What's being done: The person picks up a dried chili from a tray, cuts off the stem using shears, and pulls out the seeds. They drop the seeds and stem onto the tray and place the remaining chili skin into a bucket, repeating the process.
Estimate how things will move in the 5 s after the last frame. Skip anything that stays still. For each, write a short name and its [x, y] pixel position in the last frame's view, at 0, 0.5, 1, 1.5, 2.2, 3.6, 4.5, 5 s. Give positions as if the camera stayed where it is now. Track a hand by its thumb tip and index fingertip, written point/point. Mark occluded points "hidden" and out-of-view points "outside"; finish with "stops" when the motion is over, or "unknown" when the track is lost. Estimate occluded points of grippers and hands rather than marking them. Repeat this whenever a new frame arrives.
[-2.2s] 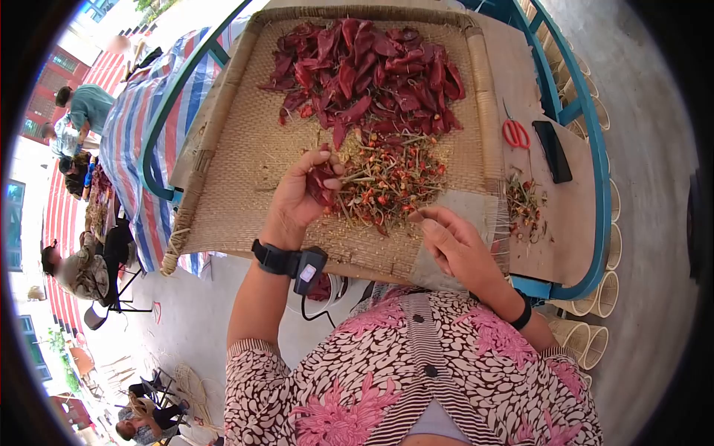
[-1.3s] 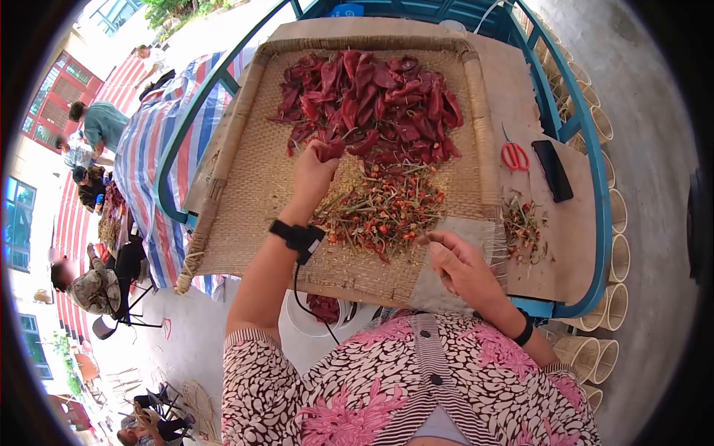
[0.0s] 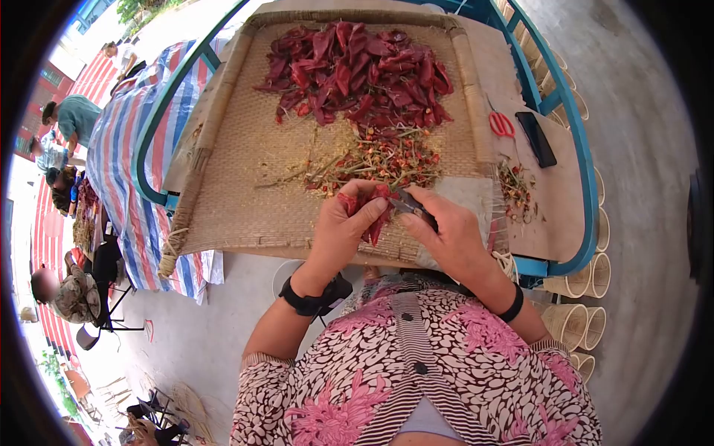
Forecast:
blue-handled shears: [414, 206] [427, 212] [415, 211] [424, 206] [430, 221] [409, 223] [396, 205] [461, 178]
bunch of dried red chilies: [370, 211] [382, 221] [388, 225] [390, 221] [390, 227] [372, 232] [375, 227] [369, 255]
left hand: [384, 200]/[384, 190] [395, 205]/[398, 200] [399, 211]/[397, 207] [407, 204]/[406, 202] [397, 221]/[394, 215] [389, 219]/[389, 218] [382, 207]/[379, 213] [382, 249]/[378, 249]
right hand: [406, 219]/[413, 190] [426, 226]/[425, 193] [424, 220]/[414, 213] [424, 212]/[425, 196] [431, 206]/[426, 236] [414, 233]/[409, 226] [403, 214]/[400, 213] [465, 156]/[445, 172]

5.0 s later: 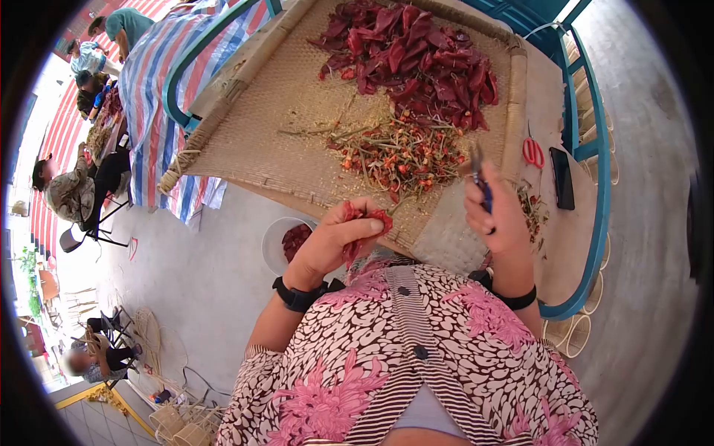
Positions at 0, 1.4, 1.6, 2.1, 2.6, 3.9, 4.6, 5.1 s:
blue-handled shears: [481, 182] [423, 214] [456, 191] [446, 201] [457, 204] [459, 181] [434, 190] [426, 193]
bunch of dried red chilies: [366, 225] [378, 226] [362, 240] [281, 246] hidden hidden hidden hidden
bunch of dried red chilies: hidden hidden hidden hidden hidden [401, 127] [397, 176] [393, 181]
left hand: [381, 223]/[377, 222] [393, 222]/[395, 213] [377, 238]/[379, 230] [287, 245]/[277, 237] [234, 190]/[237, 176] [410, 140]/[400, 125] [402, 180]/[396, 165] [400, 186]/[398, 176]
right hand: [491, 161]/[466, 170] [426, 199]/[412, 219] [462, 175]/[442, 184] [449, 184]/[422, 188] [463, 188]/[434, 193] [453, 184]/[451, 179] [429, 197]/[430, 180] [424, 203]/[428, 192]

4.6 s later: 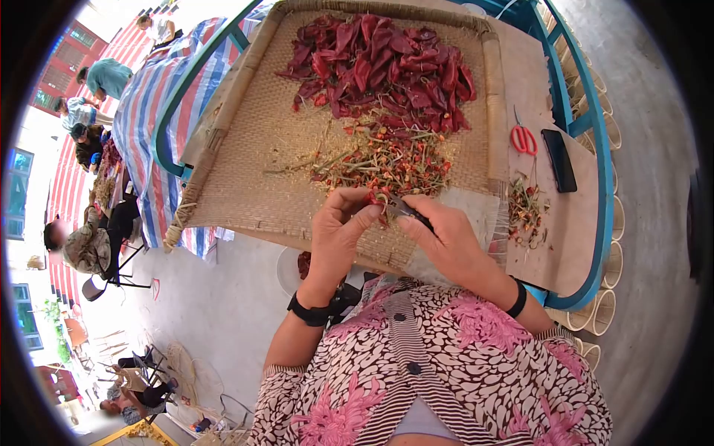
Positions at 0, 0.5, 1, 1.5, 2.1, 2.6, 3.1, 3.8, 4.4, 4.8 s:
blue-handled shears: [411, 212] [404, 216] [407, 226] [402, 215] [450, 213] [450, 222] [458, 224] [431, 237] [455, 244] [455, 236]
bunch of dried red chilies: [374, 204] [371, 209] [379, 212] [378, 213] [361, 190] [361, 157] [361, 129] [334, 121] [341, 122] [345, 122]
left hand: [378, 208]/[372, 193] [379, 213]/[375, 204] [382, 217]/[379, 211] [387, 220]/[384, 218] [366, 198]/[363, 190] [390, 120]/[392, 105] [378, 135]/[375, 131] [356, 125]/[347, 123] [388, 136]/[387, 125] [340, 101]/[346, 108]
right hand: [405, 221]/[406, 202] [402, 227]/[407, 213] [409, 222]/[393, 234] [401, 227]/[405, 207] [445, 191]/[433, 202] [451, 200]/[433, 211] [460, 199]/[450, 218] [433, 215]/[426, 231] [459, 229]/[437, 233] [459, 223]/[439, 229]

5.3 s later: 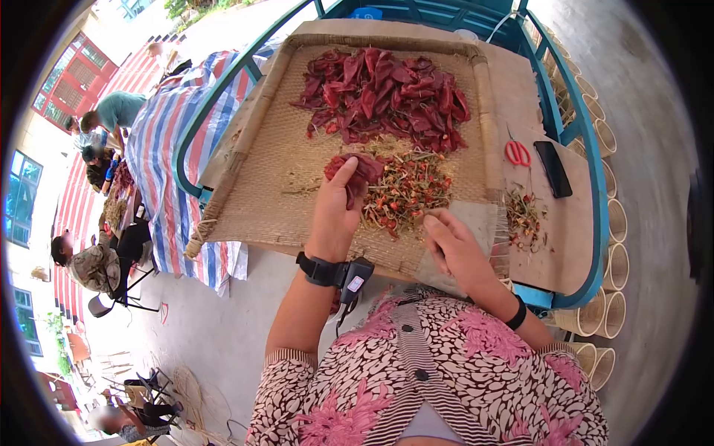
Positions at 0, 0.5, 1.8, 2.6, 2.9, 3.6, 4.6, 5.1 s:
blue-handled shears: [433, 223] [445, 194] [416, 221] [415, 222] [469, 203] [449, 222] [431, 254] [442, 260]
bunch of dried red chilies: [353, 174] [337, 196] [381, 247] [381, 227] [368, 231] [299, 295] hidden hidden
bunch of dried red chilies: hidden hidden hidden hidden hidden hidden [362, 113] [383, 152]
left hand: [349, 161]/[349, 158] [367, 188]/[365, 185] [381, 232]/[395, 234] [366, 206]/[389, 206] [351, 214]/[375, 213] [306, 293]/[304, 289] [363, 121]/[365, 109] [377, 161]/[374, 157]
right hand: [429, 220]/[421, 224] [430, 206]/[424, 207] [413, 243]/[417, 246] [400, 233]/[407, 226] [439, 210]/[434, 209] [439, 228]/[445, 211] [417, 263]/[420, 249] [429, 268]/[431, 257]

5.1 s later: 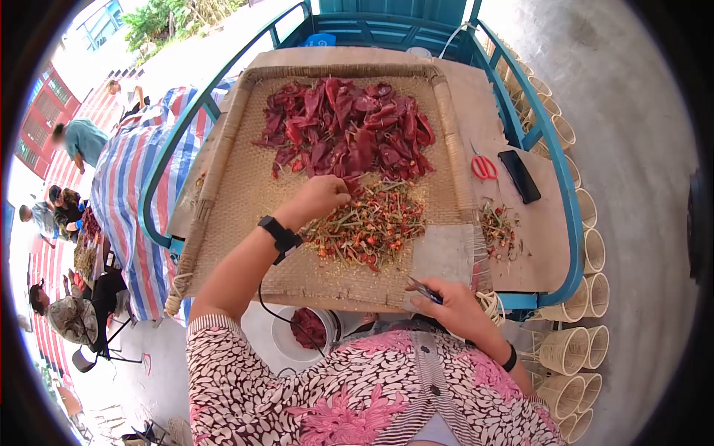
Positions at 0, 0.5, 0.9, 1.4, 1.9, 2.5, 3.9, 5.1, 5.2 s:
blue-handled shears: [427, 291] [436, 241] [423, 249] [403, 266] [450, 243] [439, 221] [406, 236] [377, 250] [376, 243]
bunch of dried red chilies: [350, 187] [371, 233] [382, 262] [371, 269] [360, 264] [342, 197] [316, 243] [335, 278] [337, 280]
left hand: [346, 197]/[342, 193] [375, 232]/[372, 214] [397, 275]/[385, 229] [381, 279]/[375, 257] [358, 262]/[362, 259] [352, 202]/[343, 187] [324, 235]/[311, 221] [353, 273]/[352, 262] [354, 281]/[353, 271]
right hand: [415, 301]/[415, 289] [418, 247]/[411, 241] [400, 255]/[403, 253] [397, 270]/[399, 257] [420, 243]/[427, 235] [422, 226]/[421, 221] [385, 235]/[391, 233] [358, 261]/[361, 257] [360, 258]/[359, 259]

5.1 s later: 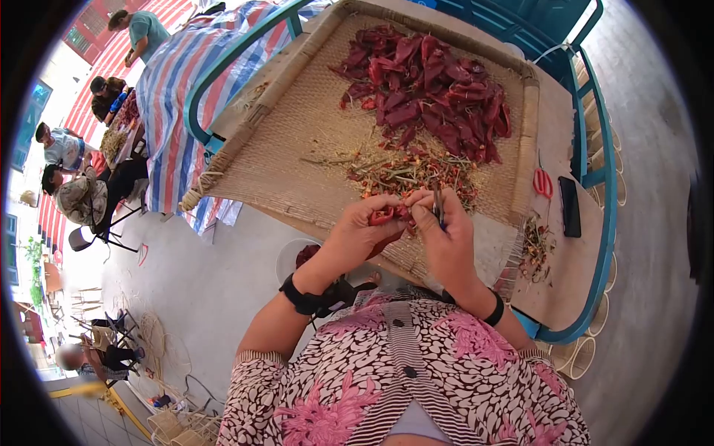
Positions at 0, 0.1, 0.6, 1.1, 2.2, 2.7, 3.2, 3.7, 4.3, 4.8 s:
blue-handled shears: [438, 207] [440, 200] [433, 210] [452, 201] [485, 223] [449, 196] [437, 207] [437, 207] [447, 211] [448, 215]
bunch of dried red chilies: [387, 219] [387, 221] [383, 226] [386, 210] [395, 133] [405, 181] [405, 204] [418, 221] [407, 224] [407, 229]
left hand: [408, 220]/[410, 210] [403, 229]/[406, 219] [400, 231]/[402, 226] [399, 211]/[398, 215] [411, 119]/[409, 122] [417, 165]/[420, 163] [409, 207]/[420, 181] [407, 218]/[416, 208] [410, 228]/[411, 214] [401, 226]/[414, 212]
right hand: [416, 210]/[420, 208] [420, 208]/[417, 209] [418, 213]/[421, 217] [433, 207]/[436, 196] [470, 220]/[471, 218] [435, 192]/[432, 191] [435, 211]/[444, 207] [423, 214]/[429, 220] [440, 222]/[442, 235] [444, 222]/[442, 243]

